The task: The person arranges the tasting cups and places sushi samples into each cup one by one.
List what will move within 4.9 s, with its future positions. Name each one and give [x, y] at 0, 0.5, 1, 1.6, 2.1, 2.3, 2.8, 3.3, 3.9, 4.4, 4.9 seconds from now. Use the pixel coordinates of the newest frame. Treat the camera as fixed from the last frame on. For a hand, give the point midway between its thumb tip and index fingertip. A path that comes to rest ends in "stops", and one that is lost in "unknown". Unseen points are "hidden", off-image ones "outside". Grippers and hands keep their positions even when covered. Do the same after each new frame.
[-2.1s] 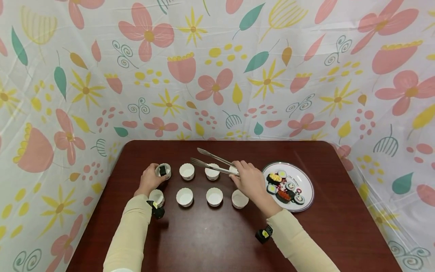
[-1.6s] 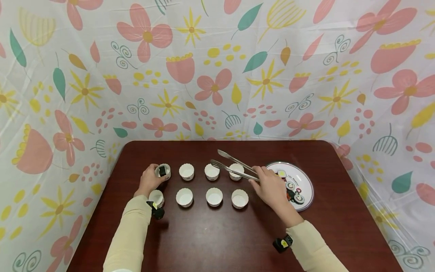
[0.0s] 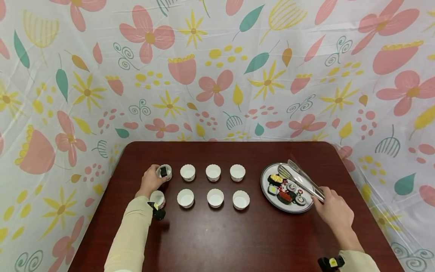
left hand: [170, 172] [170, 172] [170, 172] [170, 172] [170, 172] [170, 172] [170, 169] [176, 163] [192, 163] [195, 168] [195, 170]

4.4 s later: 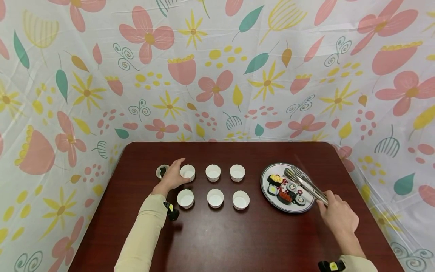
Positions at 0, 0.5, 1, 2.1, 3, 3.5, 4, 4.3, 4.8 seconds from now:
metal tongs: [309, 187] [309, 186] [309, 186] [298, 178] [272, 168] [257, 165] [241, 164] [230, 164] [214, 169]
sushi roll with green center: [290, 172] [289, 172] [289, 172] [278, 165] [252, 158] [237, 156] [222, 156] [212, 157] [197, 164]
right hand: [329, 199] [329, 198] [329, 198] [318, 190] [292, 178] [277, 174] [260, 170] [251, 171] [236, 173]

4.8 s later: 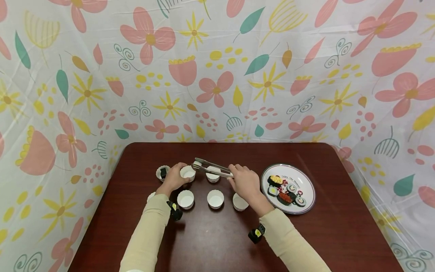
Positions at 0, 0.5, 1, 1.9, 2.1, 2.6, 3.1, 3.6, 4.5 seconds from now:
metal tongs: [214, 169] [207, 172] [205, 172] [214, 172] [218, 172] [232, 176] [250, 184] [279, 186] [299, 192]
sushi roll with green center: [197, 165] [190, 169] [190, 170] stops
right hand: [236, 174] [229, 176] [227, 177] [237, 178] [240, 178] [253, 183] [270, 191] [299, 197] [319, 204]

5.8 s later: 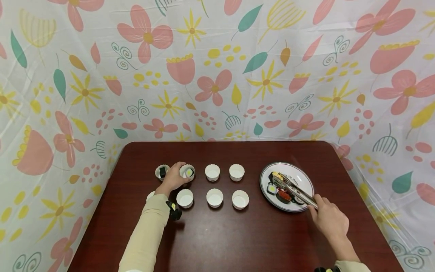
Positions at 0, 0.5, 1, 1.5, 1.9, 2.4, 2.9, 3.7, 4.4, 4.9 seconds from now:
metal tongs: [298, 193] [301, 193] [301, 193] [302, 191] [301, 190] [300, 190] [299, 189] [291, 182] [270, 173] [253, 171]
sushi with yellow topping: [276, 178] [278, 177] [279, 176] [279, 175] [279, 174] [278, 174] [277, 173] [270, 168] [249, 161] [233, 160]
left hand: [195, 171] [196, 169] [203, 164] [215, 165] [221, 168] [221, 169] stops
right hand: [319, 203] [320, 204] [321, 203] [321, 202] [322, 202] [321, 202] [320, 201] [313, 195] [291, 184] [275, 181]

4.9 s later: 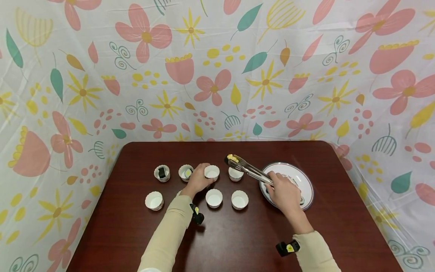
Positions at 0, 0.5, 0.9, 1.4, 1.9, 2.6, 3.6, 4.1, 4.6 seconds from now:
metal tongs: [253, 172] [240, 173] [234, 174] [230, 175] [230, 175] [235, 175] [264, 176] [284, 187] [294, 197]
sushi with yellow topping: [232, 160] [220, 163] [215, 166] [213, 168] [212, 168] [212, 172] stops
right hand: [274, 181] [262, 181] [257, 183] [254, 183] [254, 183] [255, 183] [284, 187] [304, 197] [314, 207]

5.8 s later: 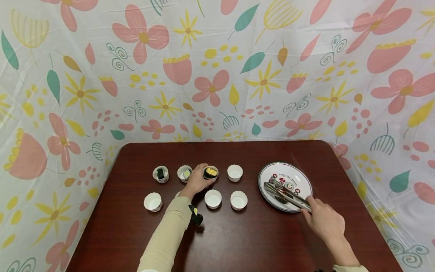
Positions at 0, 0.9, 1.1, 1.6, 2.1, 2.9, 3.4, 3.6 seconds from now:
metal tongs: [292, 197] [296, 196] [297, 196] [297, 195] [297, 194] [295, 192] [290, 190] [286, 187]
sushi roll with green center: [271, 187] [273, 184] [273, 183] [274, 182] [274, 181] [272, 180] [268, 177] [265, 174]
left hand: [218, 172] [224, 168] [229, 165] [241, 167] [244, 170] stops
right hand: [313, 208] [318, 207] [318, 207] [319, 206] [318, 205] [315, 204] [312, 200] [308, 198]

